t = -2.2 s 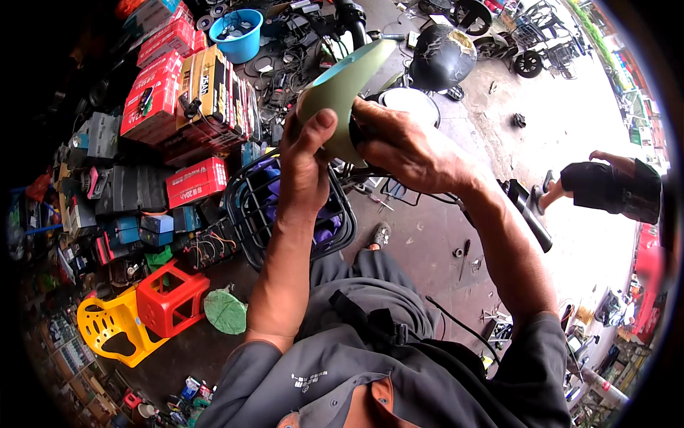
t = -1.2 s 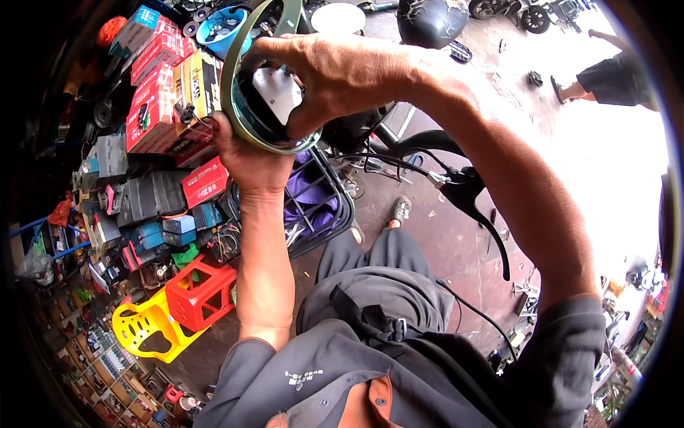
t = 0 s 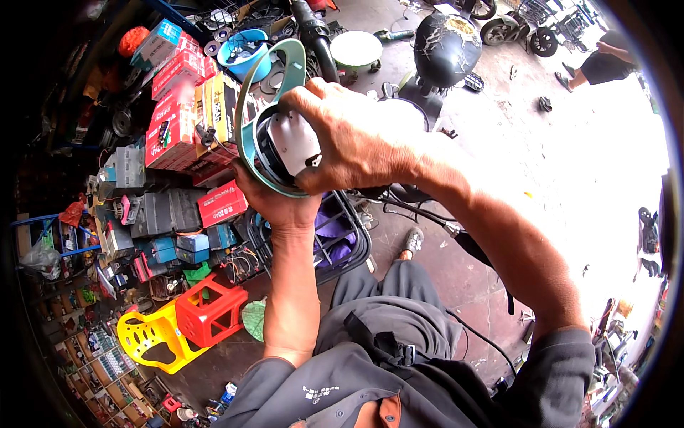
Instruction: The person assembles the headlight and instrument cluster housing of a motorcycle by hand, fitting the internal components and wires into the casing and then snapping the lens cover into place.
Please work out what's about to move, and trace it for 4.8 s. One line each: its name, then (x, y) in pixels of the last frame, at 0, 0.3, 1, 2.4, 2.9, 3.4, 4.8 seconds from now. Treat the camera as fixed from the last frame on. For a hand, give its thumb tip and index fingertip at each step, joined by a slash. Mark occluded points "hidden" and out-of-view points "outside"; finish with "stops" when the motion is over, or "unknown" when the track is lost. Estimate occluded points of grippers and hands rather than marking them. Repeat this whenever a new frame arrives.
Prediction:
pale green headlight cover: (269, 116) (268, 124) (275, 119) (269, 185) (272, 188) (276, 199) (257, 174)
round headlight unit with metal back plate: (291, 144) (285, 156) (287, 153) (291, 184) (294, 186) (298, 198) (288, 180)
left hand: (222, 162)/(260, 115) (227, 170)/(257, 122) (281, 162)/(284, 135) (280, 191)/(266, 165) (285, 201)/(256, 165) (277, 212)/(256, 182) (275, 223)/(267, 180)
right hand: (308, 172)/(290, 105) (307, 178)/(288, 122) (307, 183)/(285, 121) (315, 153)/(314, 151) (316, 158)/(309, 155) (317, 168)/(309, 160) (317, 151)/(309, 147)

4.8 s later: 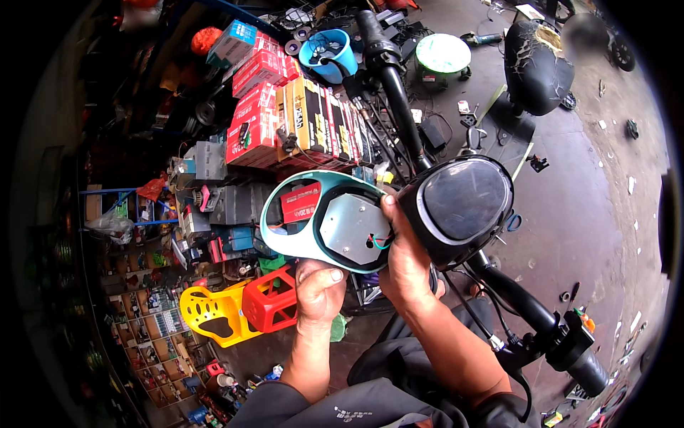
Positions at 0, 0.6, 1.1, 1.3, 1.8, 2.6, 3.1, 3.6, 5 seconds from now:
pale green headlight cover: (321, 219) (334, 234) (329, 229) (324, 222) (326, 221) (327, 211) (345, 213) (344, 211) (339, 189)
round headlight unit with metal back plate: (354, 228) (360, 232) (356, 233) (353, 229) (354, 230) (355, 223) (363, 224) (355, 226) (349, 206)
left hand: (334, 274)/(334, 221) (352, 266)/(336, 232) (333, 264)/(326, 240) (326, 261)/(329, 245) (333, 246)/(325, 219) (341, 231)/(334, 208) (347, 235)/(340, 214) (343, 235)/(319, 200) (334, 211)/(324, 175)
right hand: (387, 201)/(381, 192) (391, 210)/(389, 189) (388, 206)/(385, 194) (386, 205)/(384, 194) (387, 202)/(387, 197) (396, 228)/(395, 214) (404, 220)/(392, 211) (402, 212)/(384, 199) (394, 219)/(384, 206)

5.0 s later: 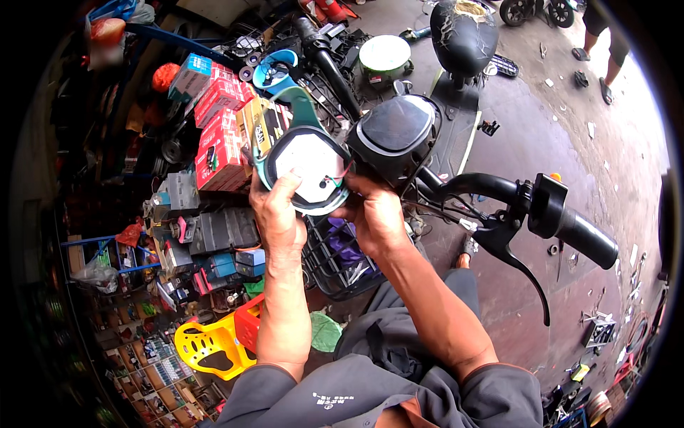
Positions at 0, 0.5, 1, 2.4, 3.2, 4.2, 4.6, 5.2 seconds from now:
pale green headlight cover: (297, 155) (306, 159) (317, 165) (369, 121) (359, 127) (357, 126) (355, 129) (351, 130)
round headlight unit with metal back plate: (308, 168) (316, 173) (316, 170) (371, 151) (361, 155) (364, 167) (361, 170) (348, 164)
left hand: (295, 170)/(283, 146) (292, 168)/(284, 150) (304, 176)/(283, 159) (320, 129)/(334, 103) (289, 109)/(345, 105) (293, 108)/(339, 122) (292, 111)/(341, 116) (291, 98)/(321, 96)
right hand: (350, 174)/(340, 167) (363, 164)/(348, 163) (345, 160)/(337, 156) (415, 114)/(392, 104) (380, 113)/(370, 97) (365, 116)/(373, 103) (372, 112)/(374, 104) (346, 165)/(369, 106)

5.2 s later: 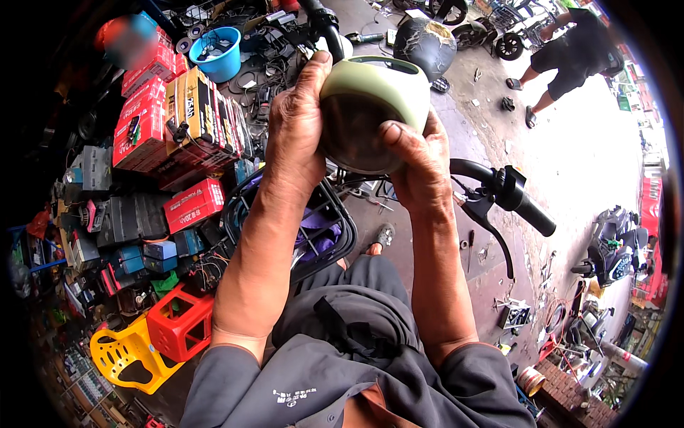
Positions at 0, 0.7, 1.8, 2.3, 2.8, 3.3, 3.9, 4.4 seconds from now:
pale green headlight cover: (374, 102) (377, 94) (386, 96) (387, 92) (330, 130) (303, 139) (339, 131) (363, 125)
round headlight unit with metal back plate: (361, 132) (365, 123) (385, 124) (383, 128) (349, 149) (321, 167) hidden hidden
left hand: (321, 54)/(344, 64) (334, 59)/(340, 64) (312, 89)/(345, 93) (309, 91)/(349, 97) (311, 189)/(280, 135) (302, 190)/(287, 144) (348, 182)/(296, 128) (372, 170)/(310, 112)
right hand: (382, 129)/(388, 87) (380, 127)/(386, 84) (472, 99)/(410, 88) (469, 108)/(417, 89) (332, 175)/(336, 159) (358, 195)/(348, 189) (354, 196)/(362, 174) (346, 197)/(351, 184)

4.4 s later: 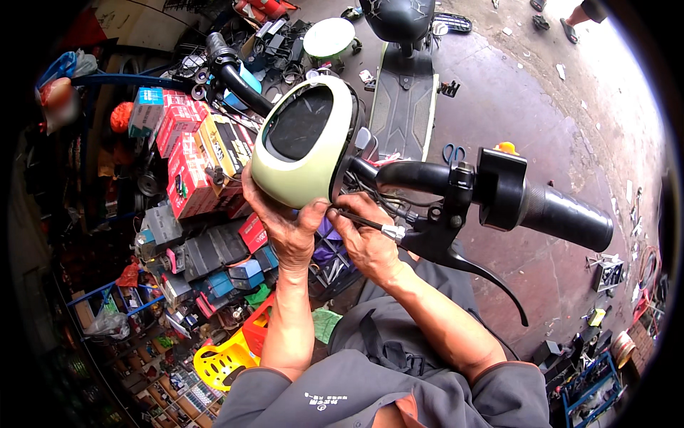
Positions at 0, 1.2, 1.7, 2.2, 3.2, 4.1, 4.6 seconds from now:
pale green headlight cover: (303, 148) (318, 149) stops
left hand: (323, 199)/(250, 161) (358, 198)/(262, 157) (359, 204)/(263, 161) (360, 202)/(267, 147) (287, 108)/(309, 127) (286, 104)/(302, 117) (286, 100)/(301, 115)
right hand: (334, 219)/(335, 204) (328, 72)/(352, 109) (339, 94)/(364, 103) (345, 88)/(363, 115) (343, 88)/(358, 106) (345, 84)/(356, 105) (345, 83)/(355, 102)

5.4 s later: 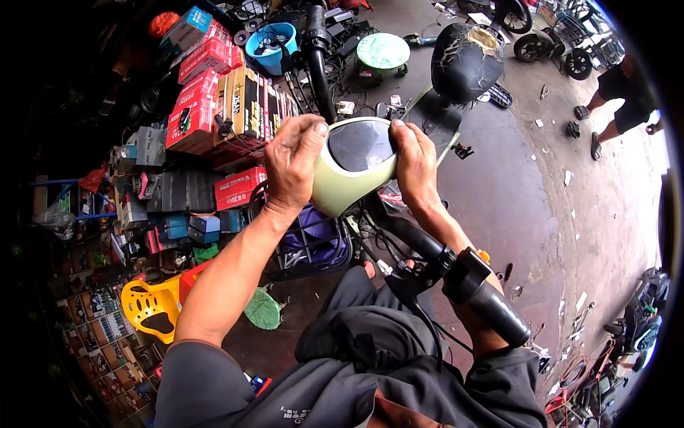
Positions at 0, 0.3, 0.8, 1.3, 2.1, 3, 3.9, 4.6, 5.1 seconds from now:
pale green headlight cover: (353, 166) (352, 168) (350, 163) (345, 168) (351, 165) (369, 171) (351, 169) (356, 168) (362, 166)
left hand: (321, 127)/(321, 126) (320, 139)/(325, 130) (335, 119)/(341, 136) (344, 116)/(347, 130) (349, 114)/(346, 128) (330, 126)/(342, 142) (345, 219)/(314, 136) (351, 213)/(317, 133) (357, 212)/(331, 123)
right hand: (397, 124)/(390, 140) (397, 126)/(387, 137) (399, 123)/(388, 136) (400, 127)/(388, 141) (373, 106)/(376, 135) (394, 112)/(394, 141) (381, 106)/(374, 143) (380, 105)/(380, 138) (385, 106)/(377, 144)

